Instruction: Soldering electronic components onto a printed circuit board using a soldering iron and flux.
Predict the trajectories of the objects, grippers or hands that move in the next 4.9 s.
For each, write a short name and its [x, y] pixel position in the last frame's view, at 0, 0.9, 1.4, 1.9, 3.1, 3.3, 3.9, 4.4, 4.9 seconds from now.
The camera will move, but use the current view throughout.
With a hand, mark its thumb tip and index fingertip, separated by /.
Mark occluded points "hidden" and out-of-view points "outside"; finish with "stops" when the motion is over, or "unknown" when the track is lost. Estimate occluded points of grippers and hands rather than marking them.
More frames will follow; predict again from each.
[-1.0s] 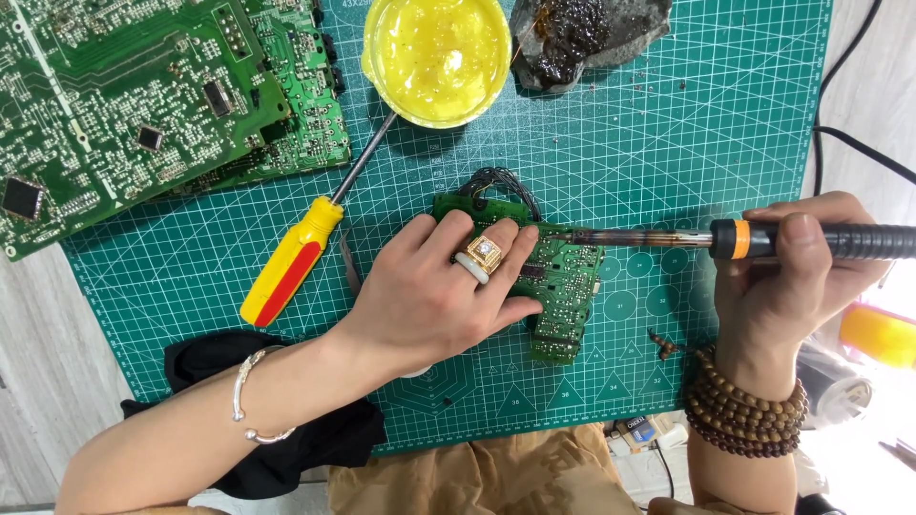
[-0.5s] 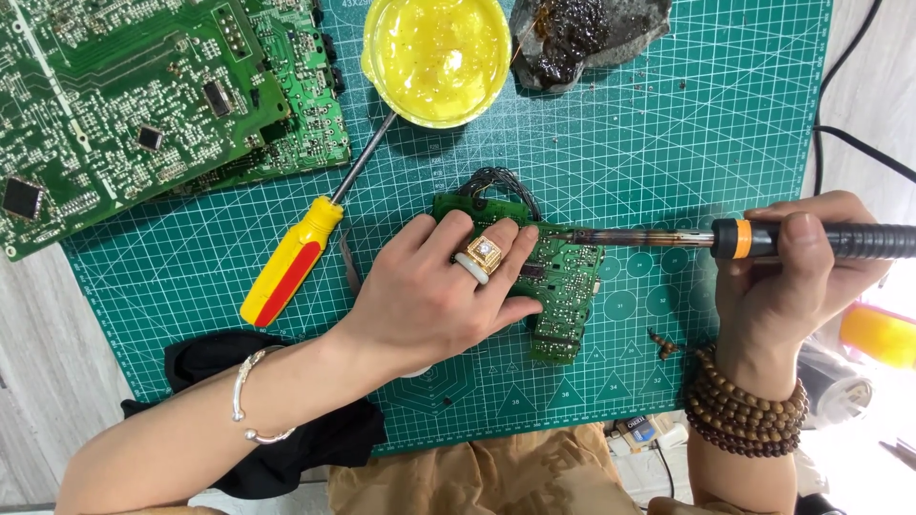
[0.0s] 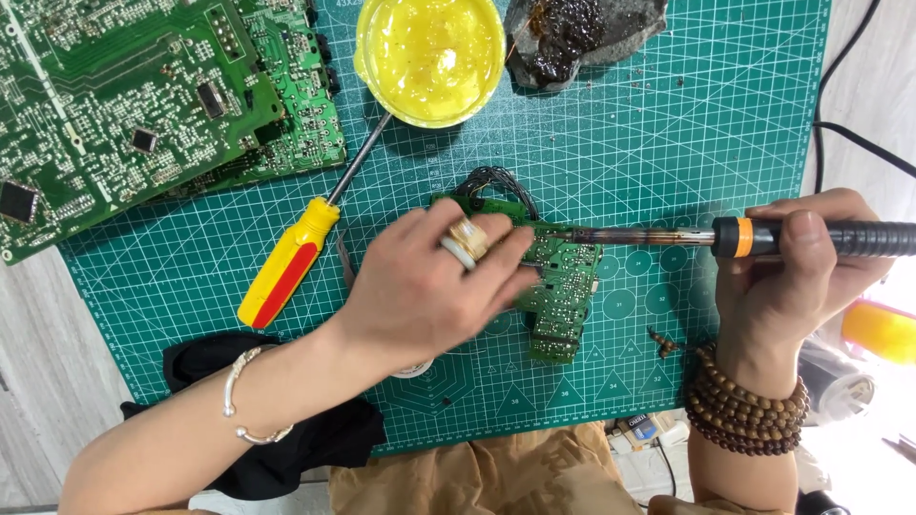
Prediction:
soldering iron with black and orange handle: [733, 236] [729, 238] [729, 238] [729, 239] [728, 237] [730, 238] [735, 235] [752, 230] [759, 241]
left hand: [530, 264]/[523, 224] [524, 239]/[525, 234] [524, 238]/[523, 234] [522, 240]/[524, 236] [524, 244]/[528, 234] [533, 249]/[535, 221] [532, 250]/[537, 222] [521, 240]/[528, 230] [518, 233]/[531, 212]
right hand: [804, 219]/[780, 224] [800, 220]/[776, 226] [799, 220]/[774, 226] [797, 219]/[776, 225] [796, 219]/[778, 223] [795, 222]/[773, 225] [799, 218]/[779, 221] [822, 208]/[795, 218] [840, 221]/[797, 229]

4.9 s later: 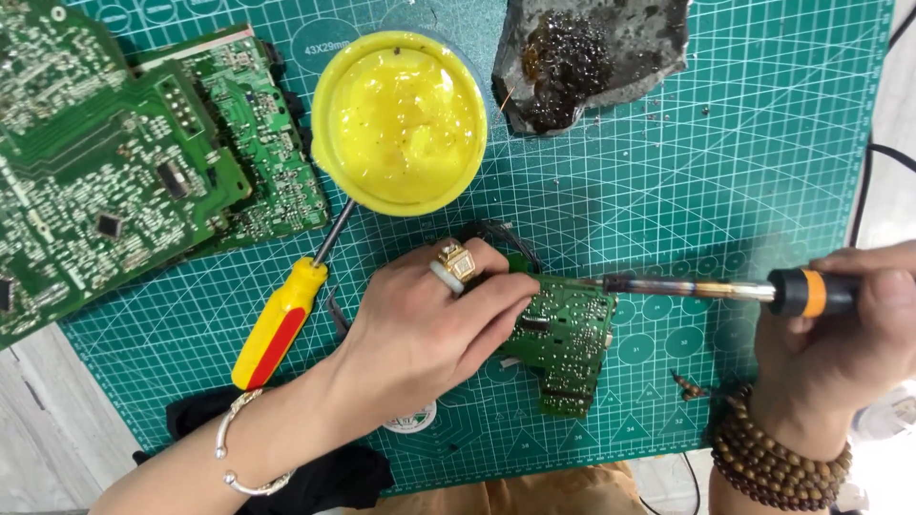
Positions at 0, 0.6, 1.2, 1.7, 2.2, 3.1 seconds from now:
soldering iron with black and orange handle: [796, 292] [770, 308] [768, 304] [802, 296] [802, 288] [791, 282]
left hand: [515, 300]/[528, 281] [514, 301]/[525, 282] [530, 314]/[526, 281] [535, 333]/[517, 281] [488, 321]/[493, 294] [476, 341]/[459, 309]
right hand: [896, 279]/[843, 281] [857, 301]/[818, 293] [854, 300]/[813, 285] [881, 286]/[841, 277] [896, 286]/[850, 279] [886, 275]/[848, 282]

